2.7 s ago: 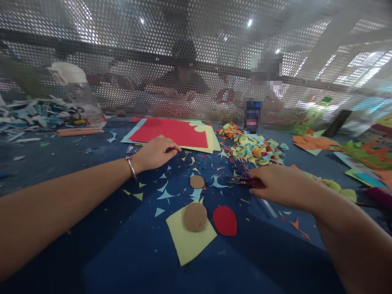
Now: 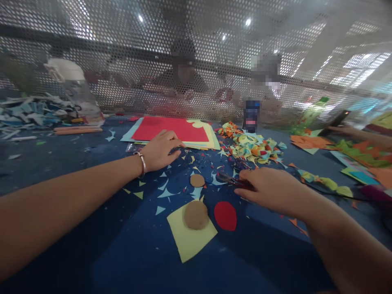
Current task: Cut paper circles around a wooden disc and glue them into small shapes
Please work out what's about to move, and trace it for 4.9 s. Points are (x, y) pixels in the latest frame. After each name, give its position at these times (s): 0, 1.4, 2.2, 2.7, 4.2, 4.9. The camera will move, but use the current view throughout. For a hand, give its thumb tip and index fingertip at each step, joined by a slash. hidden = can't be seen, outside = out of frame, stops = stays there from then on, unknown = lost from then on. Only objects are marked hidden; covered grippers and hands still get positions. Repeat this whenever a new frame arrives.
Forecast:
stack of colored paper with red top sheet: (171, 130) (169, 131) (167, 129) (166, 127) stops
left hand: (180, 151)/(184, 147) (195, 148)/(198, 148) (198, 145)/(197, 137) (190, 147)/(191, 132) (187, 139)/(187, 133) (180, 131)/(195, 129)

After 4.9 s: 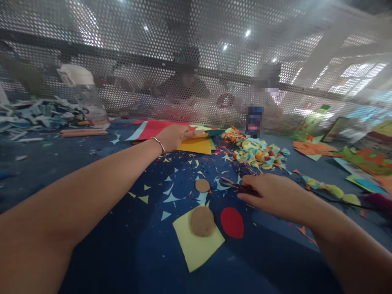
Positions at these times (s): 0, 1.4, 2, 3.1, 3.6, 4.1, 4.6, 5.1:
yellow paper sheet: (196, 145) (194, 145) (195, 144) hidden (214, 166) (225, 182) (223, 181) (225, 176)
stack of colored paper with red top sheet: (170, 129) (168, 128) (166, 129) (150, 129) stops
left hand: (184, 135)/(199, 133) (185, 134)/(198, 132) (193, 132)/(194, 134) unknown
right hand: (241, 194)/(251, 196) (241, 194)/(250, 196) (240, 193)/(250, 196) (239, 189)/(248, 193) (242, 156)/(245, 164) (267, 125)/(263, 119) (259, 126)/(260, 122) (256, 124)/(257, 121)

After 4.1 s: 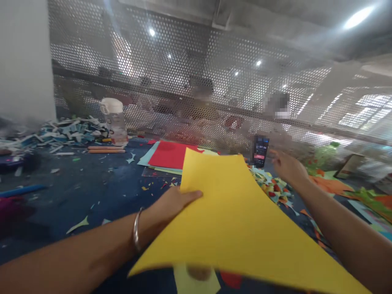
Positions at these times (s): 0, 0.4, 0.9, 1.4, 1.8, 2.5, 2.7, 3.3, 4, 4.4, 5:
yellow paper sheet: (227, 220) (226, 216) (228, 211) (219, 207) (213, 208) (217, 201) (212, 187) (197, 174) (180, 181) (178, 180) (176, 179)
left hand: (205, 192)/(205, 196) (209, 195)/(210, 202) (210, 193)/(211, 198) (194, 177)/(196, 178) (196, 183)/(194, 182) (200, 188)/(199, 186) (196, 181)/(195, 179) (204, 194)/(206, 191) (200, 189)/(200, 195) (201, 191)/(201, 193) (200, 192)/(202, 193)
right hand: (272, 160)/(269, 154) (265, 158)/(267, 153) (263, 155)/(264, 151) (279, 159)/(277, 153) (262, 188)/(256, 199) (260, 184)/(259, 191) (259, 193)/(259, 198) (256, 201)/(254, 193) (239, 243)/(238, 243) (232, 245)/(230, 242) (209, 233)/(207, 217)

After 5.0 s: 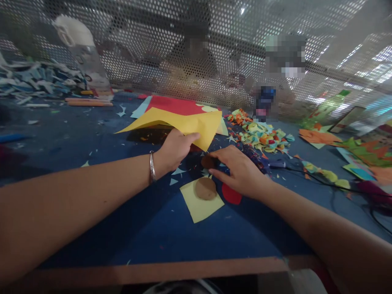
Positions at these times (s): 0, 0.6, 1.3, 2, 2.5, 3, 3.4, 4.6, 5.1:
yellow paper sheet: (175, 123) (173, 123) (188, 127) (177, 119) (181, 122) (179, 121) (186, 124) (184, 126) (188, 129)
larger wooden disc: (205, 189) (205, 189) (229, 148) (220, 157) hidden hidden hidden (222, 158) (222, 158)
smaller wooden disc: (208, 163) (208, 163) (208, 163) (208, 163) (211, 161) (212, 160) (220, 150) (216, 147) (219, 152)
left hand: (202, 135)/(204, 136) (202, 134)/(203, 134) (213, 140)/(215, 142) (203, 131)/(204, 131) (206, 131)/(208, 132) (202, 131)/(208, 133) (208, 138)/(215, 138) (218, 147)/(214, 150) (221, 152)/(220, 157)
right hand: (211, 169)/(209, 157) (212, 183)/(209, 169) (229, 157)/(230, 141) (218, 167)/(218, 155) (212, 169)/(212, 160) (214, 168)/(214, 165) (218, 158)/(222, 149) (231, 146)/(231, 150) (224, 149)/(231, 159)

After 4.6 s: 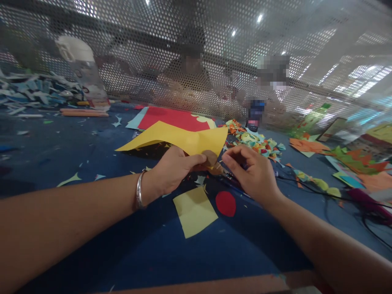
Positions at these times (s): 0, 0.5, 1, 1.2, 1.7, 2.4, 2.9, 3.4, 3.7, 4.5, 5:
yellow paper sheet: (178, 138) (182, 141) (179, 139) (169, 136) (166, 133) (171, 135) (171, 141) (168, 138) (164, 131) (164, 128) (167, 130)
dark red scissors: hidden hidden hidden (239, 183) (239, 183) (236, 174) (238, 177) (222, 168) (214, 165) (220, 156) (218, 153)
smaller wooden disc: (209, 158) (211, 164) (207, 158) (198, 151) (200, 150) (205, 154) (209, 161) (208, 153) (201, 143) (202, 137) (205, 144)
left hand: (210, 158)/(207, 161) (214, 163)/(213, 168) (210, 157)/(206, 159) (201, 148)/(202, 151) (201, 148)/(202, 153) (207, 152)/(207, 154) (210, 157)/(211, 162) (211, 151)/(211, 150) (205, 142)/(206, 142) (208, 138)/(209, 141) (209, 144)/(210, 144)
right hand: (223, 157)/(224, 161) (216, 161)/(224, 169) (221, 159)/(226, 166) (238, 162)/(240, 166) (251, 176)/(261, 180) (241, 181)/(244, 183) (237, 170)/(242, 175) (218, 163)/(219, 176) (209, 157)/(210, 171) (219, 144)/(215, 164) (218, 146)/(219, 168)

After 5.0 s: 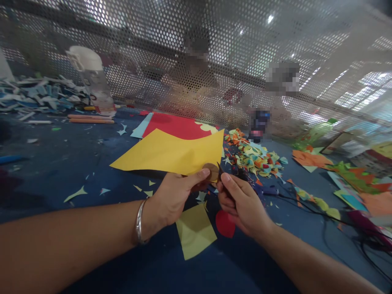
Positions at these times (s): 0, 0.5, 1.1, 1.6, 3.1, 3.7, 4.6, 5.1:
yellow paper sheet: (173, 153) (174, 154) (183, 150) (188, 149) (200, 148) (206, 152) (209, 157) (210, 157)
left hand: (213, 170)/(214, 167) (215, 172)/(213, 165) (213, 172)/(215, 173) (210, 172)/(212, 173) (215, 175)/(213, 177) (214, 174)/(213, 174) (219, 182)/(218, 180) (219, 182)/(217, 179)

